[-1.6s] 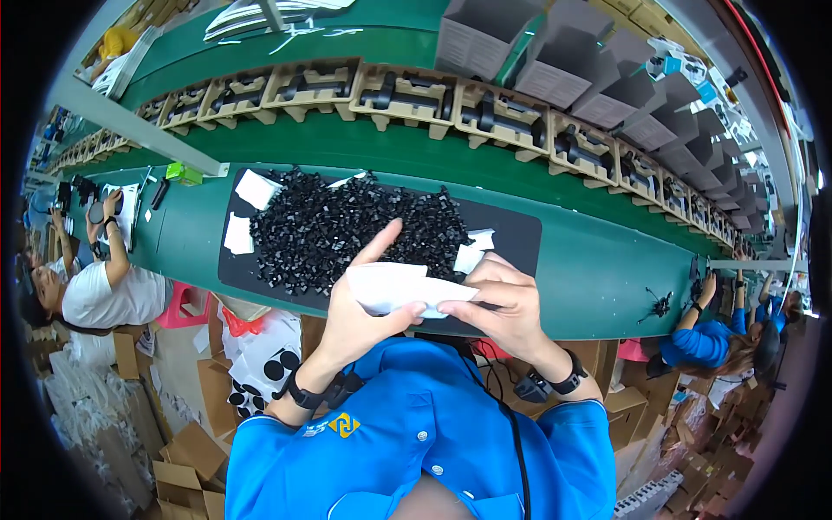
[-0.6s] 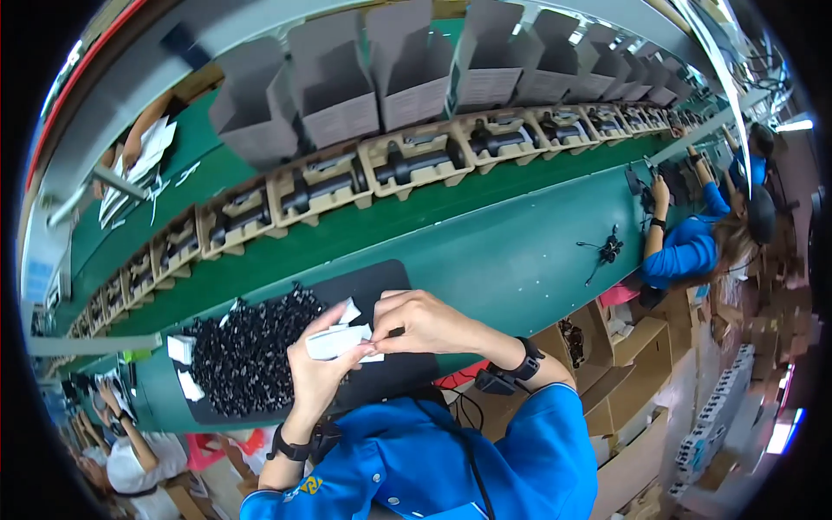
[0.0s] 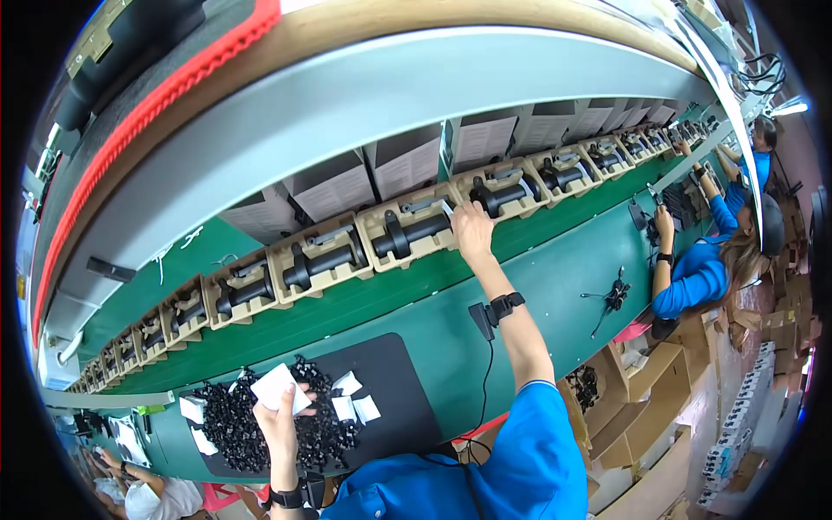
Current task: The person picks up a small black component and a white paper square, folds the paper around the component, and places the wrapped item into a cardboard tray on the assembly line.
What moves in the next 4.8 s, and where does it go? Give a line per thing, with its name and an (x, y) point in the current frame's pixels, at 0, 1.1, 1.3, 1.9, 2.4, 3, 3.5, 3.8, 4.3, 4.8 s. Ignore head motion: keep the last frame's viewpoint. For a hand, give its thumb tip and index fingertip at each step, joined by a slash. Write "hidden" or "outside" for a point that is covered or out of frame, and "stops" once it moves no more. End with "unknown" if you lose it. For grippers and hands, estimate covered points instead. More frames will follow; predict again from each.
stack of white paper pouches: (278, 389) (249, 445) (237, 465) (222, 482) (271, 506) (247, 484) (251, 484) (256, 482) (233, 492) (228, 494)
left hand: (287, 384)/(291, 378) (261, 449)/(260, 429) (251, 467)/(251, 449) (239, 488)/(243, 477) outside/(293, 513) (272, 497)/(263, 483) (276, 497)/(268, 487) (277, 497)/(266, 472) (249, 499)/(228, 474) (241, 505)/(223, 479)
right hand: (456, 214)/(459, 216) (281, 473)/(237, 434) (268, 478)/(222, 457) (238, 501)/(218, 488) outside (308, 360)/(296, 358) (316, 373)/(315, 368) (315, 373)/(318, 370) (230, 503)/(215, 490) (243, 505)/(224, 498)

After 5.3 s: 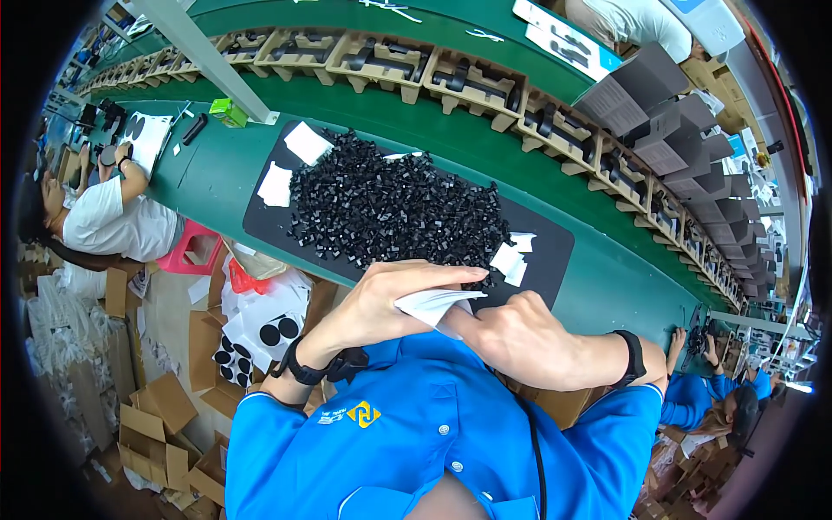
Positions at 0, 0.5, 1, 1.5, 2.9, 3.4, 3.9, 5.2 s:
stack of white paper pouches: (433, 303) (417, 265) (444, 253) (506, 257) (503, 204) (463, 173) (439, 205) (338, 253)
white paper pouch: hidden (458, 277) (486, 289) (538, 289) (587, 258) (632, 187) hidden hidden
left hand: (446, 326)/(472, 272) (450, 296)/(418, 190) (474, 283)/(456, 206) (526, 280)/(518, 220) (511, 209)/(505, 197) (477, 169)/(469, 171) (454, 208)/(458, 207) (360, 281)/(370, 247)
right hand: (477, 333)/(449, 309) (488, 313)/(484, 292) (507, 287)/(506, 267) (549, 298)/(553, 273) (601, 258)/(604, 255) (632, 190)/(635, 195) (594, 207)/(615, 184) (453, 198)/(441, 188)

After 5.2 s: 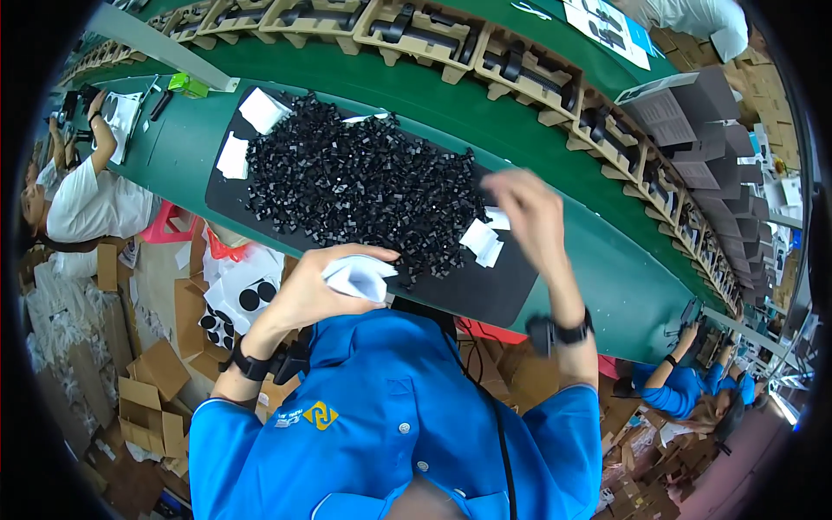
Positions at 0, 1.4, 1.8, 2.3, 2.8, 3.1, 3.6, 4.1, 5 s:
stack of white paper pouches: (358, 276) (380, 285) (344, 271) (368, 264) (326, 240) (366, 240) (435, 230) (481, 237) (398, 150)
white paper pouch: hidden hidden hidden hidden (377, 263) (416, 279) (476, 277) (515, 265) (627, 156)
small black clip: hidden (387, 315) (342, 283) hidden hidden hidden hidden hidden hidden
left hand: (387, 312)/(396, 268) (392, 311)/(420, 244) (361, 302)/(386, 229) (380, 302)/(404, 202) (363, 280)/(329, 157) (389, 275)/(380, 176) (465, 273)/(446, 177) (506, 261)/(493, 179) (414, 136)/(396, 115)
right hand: (493, 204)/(481, 193) (420, 328)/(400, 309) (403, 323)/(365, 291) (414, 295)/(390, 274) (395, 285)/(386, 253) (437, 280)/(425, 264) (515, 289)/(508, 265) (516, 273)/(525, 264) (627, 159)/(630, 165)

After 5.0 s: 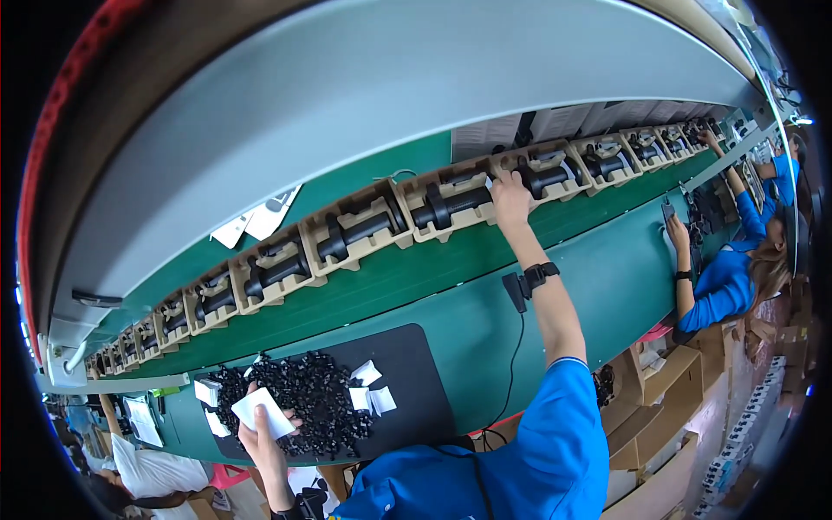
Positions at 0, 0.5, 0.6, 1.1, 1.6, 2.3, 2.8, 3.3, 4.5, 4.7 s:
stack of white paper pouches: (263, 413) (267, 435) (272, 428) (258, 471) (253, 500) (262, 478) (259, 474) (255, 486) (241, 458) (252, 446)
left hand: (257, 405)/(252, 385) (263, 424)/(268, 408) (275, 428)/(281, 413) (269, 471)/(273, 456) (272, 510)/(275, 488) (279, 488)/(271, 465) (276, 487)/(266, 461) (268, 494)/(255, 473) (254, 471)/(231, 429) (259, 460)/(248, 420)
right hand: (493, 187)/(500, 189) (411, 275)/(415, 237) (340, 401)/(313, 351) (287, 487)/(241, 469) outside/(257, 509) (351, 372)/(353, 363) (323, 383)/(326, 376) (259, 500)/(239, 492) (275, 471)/(251, 463) (295, 460)/(267, 460)

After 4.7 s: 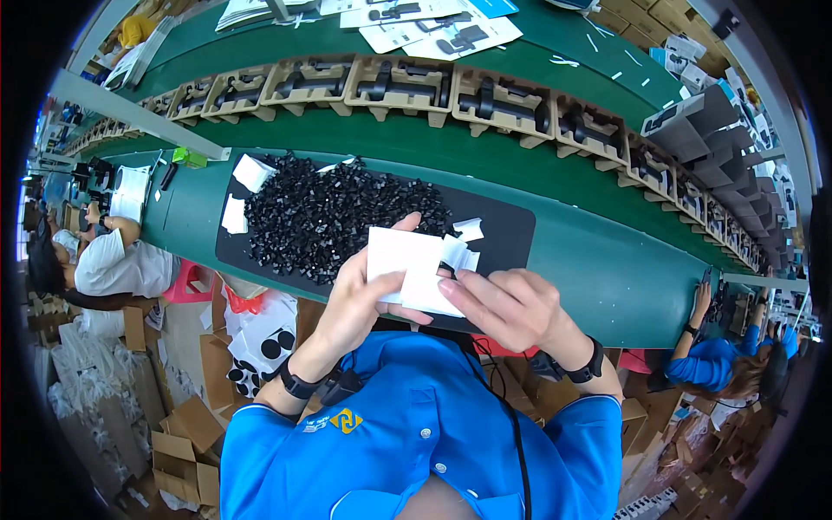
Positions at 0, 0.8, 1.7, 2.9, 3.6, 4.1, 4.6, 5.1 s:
stack of white paper pouches: (400, 257) (501, 234) (345, 199) (267, 248) (289, 286) (273, 281) (277, 277) (265, 275)
white paper pouch: (435, 291) (532, 263) (604, 139) hidden hidden hidden hidden hidden
left hand: (415, 282)/(408, 219) (520, 256)/(517, 224) (364, 192)/(356, 186) (280, 264)/(294, 253) (305, 313)/(313, 289) (292, 298)/(294, 273) (296, 294)/(298, 265) (278, 291)/(278, 248)
right hand: (474, 299)/(449, 285) (544, 267)/(546, 258) (605, 148)/(607, 151) (284, 272)/(259, 243) (313, 291)/(306, 288) (416, 214)/(407, 204) (414, 205)/(416, 203) (263, 288)/(241, 272)

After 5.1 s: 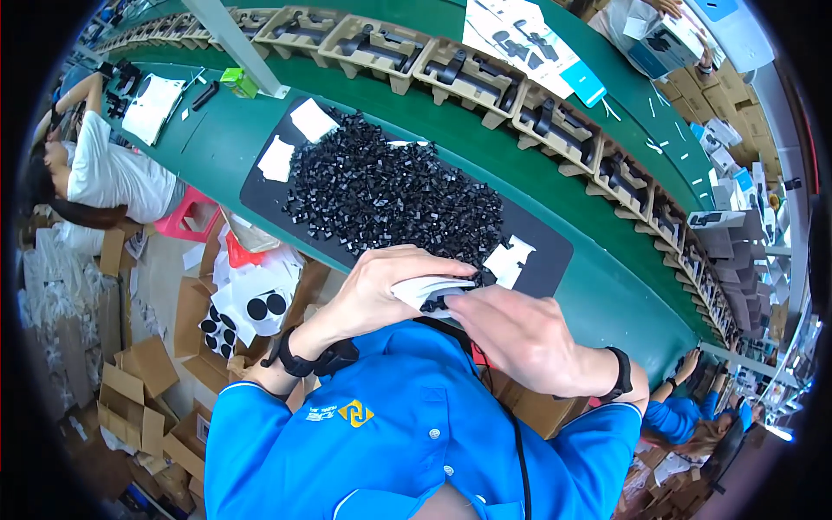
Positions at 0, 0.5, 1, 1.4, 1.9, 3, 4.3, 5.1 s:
stack of white paper pouches: (426, 290) (405, 282) (408, 254) (448, 252) (520, 251) (514, 190) (381, 245) (322, 240)
white paper pouch: hidden hidden (447, 267) (496, 278) (552, 291) (644, 197) hidden hidden
left hand: (437, 311)/(462, 265) (418, 300)/(444, 247) (434, 281)/(415, 171) (482, 285)/(460, 181) (543, 280)/(531, 216) (527, 189)/(515, 185) (387, 257)/(403, 248) (338, 266)/(347, 237)
right hand: (472, 321)/(455, 299) (446, 321)/(423, 295) (470, 305)/(458, 275) (503, 291)/(512, 264) (569, 296)/(567, 280) (642, 204)/(643, 207) (388, 273)/(381, 239) (468, 219)/(477, 214)

